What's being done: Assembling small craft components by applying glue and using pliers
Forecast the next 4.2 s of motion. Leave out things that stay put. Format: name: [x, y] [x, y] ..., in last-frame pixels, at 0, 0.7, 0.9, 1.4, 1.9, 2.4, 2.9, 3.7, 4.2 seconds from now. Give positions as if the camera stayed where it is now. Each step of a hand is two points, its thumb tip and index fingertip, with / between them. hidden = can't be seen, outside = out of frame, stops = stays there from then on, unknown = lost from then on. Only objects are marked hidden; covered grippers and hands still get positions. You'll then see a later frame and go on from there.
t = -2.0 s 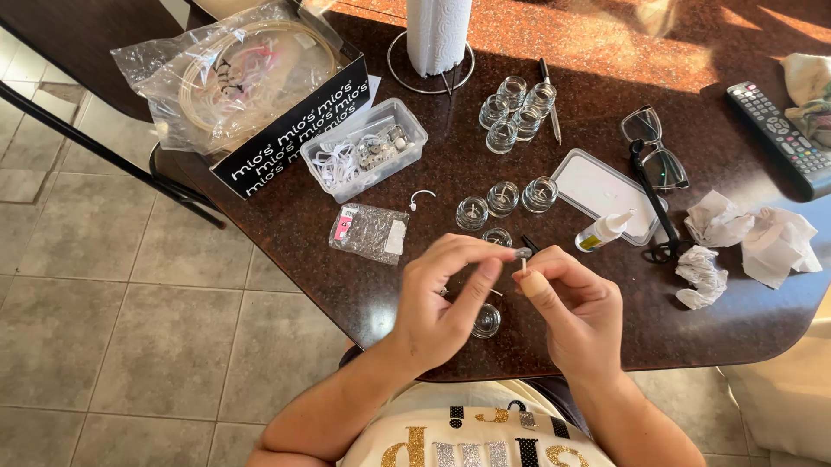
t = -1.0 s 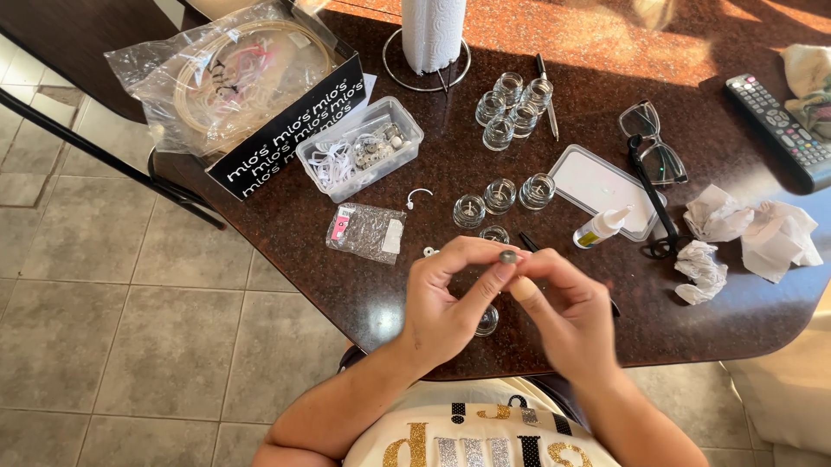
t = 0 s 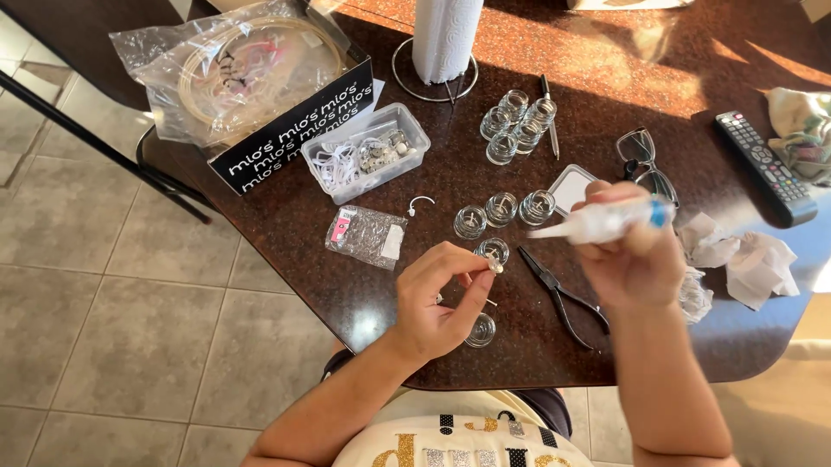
short candle wick with metal tab: [496, 266] [509, 273] [509, 273] [510, 274] [510, 274] [512, 274] [511, 278] [502, 274] [503, 276]
white glue bottle with nozzle: [608, 222] [596, 254] [609, 254] [593, 248] [593, 248] [600, 257] [595, 250] [588, 255] [613, 243]
left hand: [487, 273]/[491, 271] [500, 275]/[508, 272] [500, 275]/[506, 272] [502, 274]/[511, 271] [502, 274]/[512, 271] [502, 273]/[510, 273] [501, 271]/[507, 271] [493, 269]/[498, 269] [490, 275]/[496, 276]
right hand: [645, 228]/[601, 204] [605, 254]/[597, 260] [623, 249]/[619, 256] [606, 232]/[573, 242] [606, 234]/[573, 240] [607, 242]/[575, 246] [609, 235]/[580, 247] [603, 239]/[571, 246] [639, 244]/[586, 232]

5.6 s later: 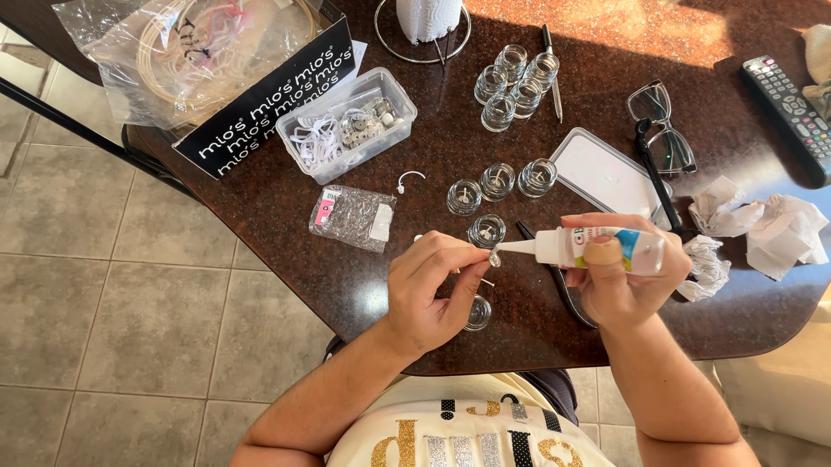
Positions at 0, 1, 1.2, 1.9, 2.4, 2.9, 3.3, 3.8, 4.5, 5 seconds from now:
short candle wick with metal tab: [495, 258] [487, 257] [487, 254] [489, 256] [496, 257] [506, 263] [503, 263] [505, 264] [505, 266] [512, 279]
white glue bottle with nozzle: [595, 248] [595, 190] [597, 197] [594, 207] [594, 194] [594, 196] [592, 199] [590, 200] [591, 206] [600, 228]
left hand: [480, 261]/[486, 259] [478, 255]/[482, 254] [476, 255]/[479, 256] [480, 258]/[481, 257] [486, 258]/[488, 257] [500, 266]/[502, 263] [495, 265]/[498, 265] [498, 266]/[498, 266] [498, 268]/[498, 267] [503, 280]/[504, 277]
right hand: [600, 229]/[574, 221] [615, 189]/[567, 163] [619, 203]/[574, 169] [607, 213]/[579, 185] [615, 194]/[555, 189] [613, 199]/[564, 192] [606, 201]/[558, 195] [597, 202]/[555, 198] [593, 206]/[554, 204] [615, 214]/[561, 218]

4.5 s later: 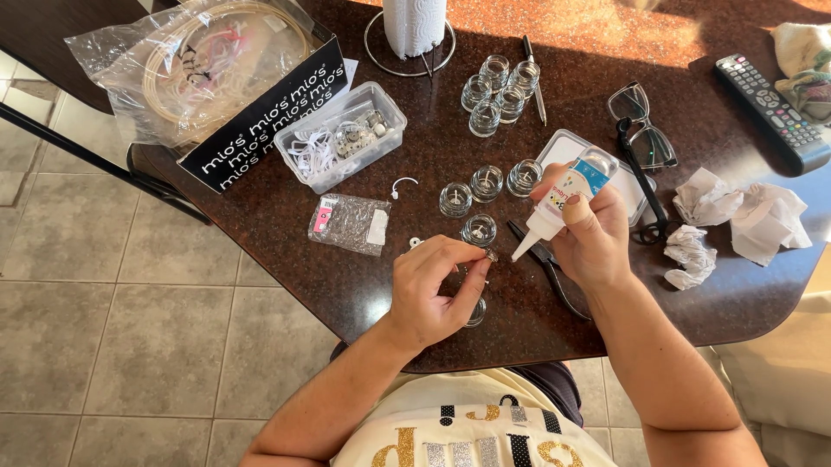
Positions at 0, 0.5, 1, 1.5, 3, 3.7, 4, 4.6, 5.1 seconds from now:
short candle wick with metal tab: [492, 256] [499, 268] [498, 267] [497, 263] [499, 267] [499, 266] [499, 266] [498, 267] [484, 271]
white glue bottle with nozzle: [570, 196] [578, 215] [575, 220] [586, 216] [573, 212] [568, 206] [569, 210] [569, 220] [683, 180]
left hand: [485, 258]/[485, 258] [491, 269]/[492, 266] [491, 268]/[492, 268] [487, 265]/[490, 263] [490, 267]/[493, 266] [489, 267]/[492, 267] [490, 267]/[493, 269] [491, 267]/[491, 267] [477, 279]/[481, 280]
right hand: [571, 195]/[537, 197] [589, 200]/[543, 208] [573, 208]/[540, 215] [603, 192]/[554, 212] [574, 192]/[547, 198] [584, 184]/[539, 200] [578, 185]/[543, 200] [568, 202]/[555, 211] [591, 240]/[630, 162]

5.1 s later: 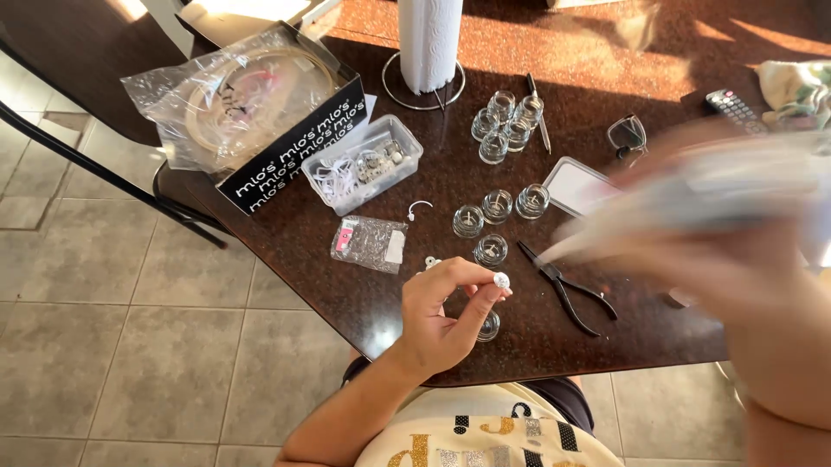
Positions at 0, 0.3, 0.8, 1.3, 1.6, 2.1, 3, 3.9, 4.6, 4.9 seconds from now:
short candle wick with metal tab: [501, 280] [496, 290] [504, 298] [502, 298] [504, 303] [504, 305] [505, 311] [508, 315] [504, 308] [505, 304]
white glue bottle with nozzle: [675, 195] [583, 223] [573, 223] [593, 327] [604, 321] [617, 284] [617, 297] [626, 283] [603, 310] [606, 287]
left hand: [495, 287]/[498, 289] [491, 297]/[491, 294] [499, 304]/[501, 301] [496, 304]/[500, 306] [494, 305]/[497, 304] [496, 308]/[499, 307] [493, 311]/[502, 311] [493, 317]/[503, 314] [487, 315]/[498, 308] [487, 309]/[499, 310]
right hand: [598, 248]/[630, 180] [545, 235]/[530, 222] [556, 205]/[531, 226] [576, 334]/[561, 296] [595, 325]/[574, 288] [623, 265]/[587, 274] [634, 294]/[681, 295] [632, 273]/[598, 275] [593, 333]/[570, 298] [598, 302]/[585, 263]

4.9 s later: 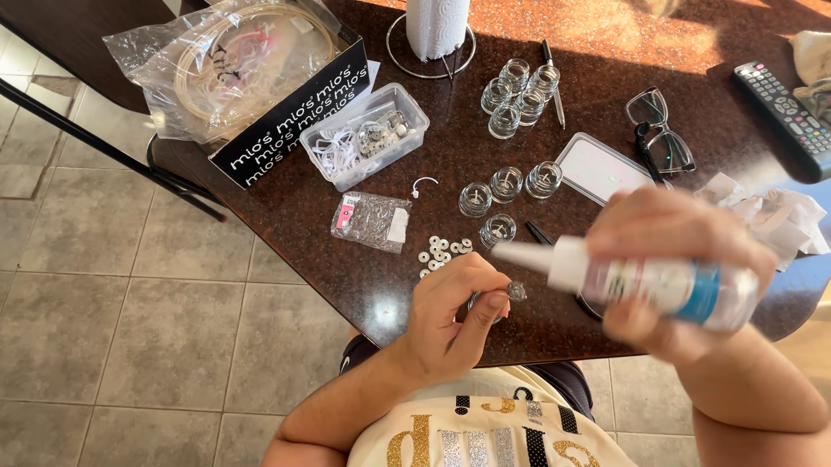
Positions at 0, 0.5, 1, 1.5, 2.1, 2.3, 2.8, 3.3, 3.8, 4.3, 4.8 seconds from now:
short candle wick with metal tab: [515, 291] [486, 257] [475, 247] [487, 250] hidden hidden hidden [504, 252] [516, 267] [519, 290] [519, 301]
white glue bottle with nozzle: [643, 283] [679, 199] [708, 205] [744, 225] [625, 216] [630, 244] [803, 145] [598, 217] stops
left hand: [496, 296]/[509, 297] [477, 268]/[486, 264] [469, 258]/[473, 255] [482, 260]/[488, 258] [514, 248]/[513, 252] [487, 210]/[489, 226] [500, 251]/[491, 252] [500, 262]/[507, 264] [518, 271]/[526, 271] [531, 295]/[527, 286] [529, 304]/[525, 302]
right hand: [621, 294]/[607, 250] [693, 217]/[670, 168] [698, 232]/[709, 197] [721, 229]/[744, 216] [593, 228]/[619, 197] [598, 258]/[636, 227] [820, 102]/[819, 90] [596, 231]/[646, 195] [515, 285]/[509, 287] [522, 297]/[524, 294] [527, 306]/[513, 308]

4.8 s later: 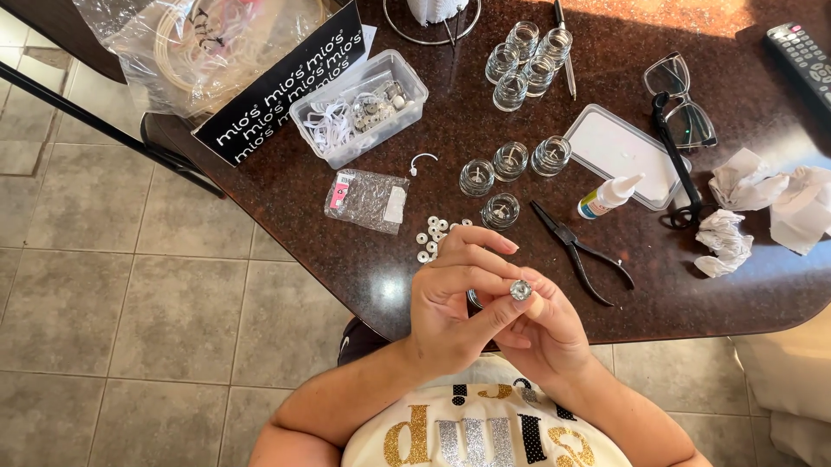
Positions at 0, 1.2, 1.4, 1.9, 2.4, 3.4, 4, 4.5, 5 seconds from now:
short candle wick with metal tab: [519, 289] [490, 294] [487, 295] [487, 296] [488, 285] [488, 285] [488, 285] [488, 285] hidden
black needle-nose pliers: [573, 245] [573, 245] [573, 245] [573, 245] [573, 245] [594, 298] [520, 258] [507, 261] [507, 267]
left hand: [529, 295]/[525, 293] [497, 302]/[489, 278] [495, 303]/[489, 276] [494, 306]/[488, 277] [500, 308]/[487, 274] [523, 334]/[526, 262] [485, 248]/[491, 264] [492, 251]/[492, 266] [491, 260]/[494, 270]
right hand: [528, 293]/[513, 295] [502, 303]/[508, 307] [499, 299]/[508, 304] [499, 300]/[510, 305] [515, 287]/[516, 271] [630, 279]/[641, 287] [558, 238]/[538, 261] [526, 249]/[518, 270] [526, 255]/[519, 276]

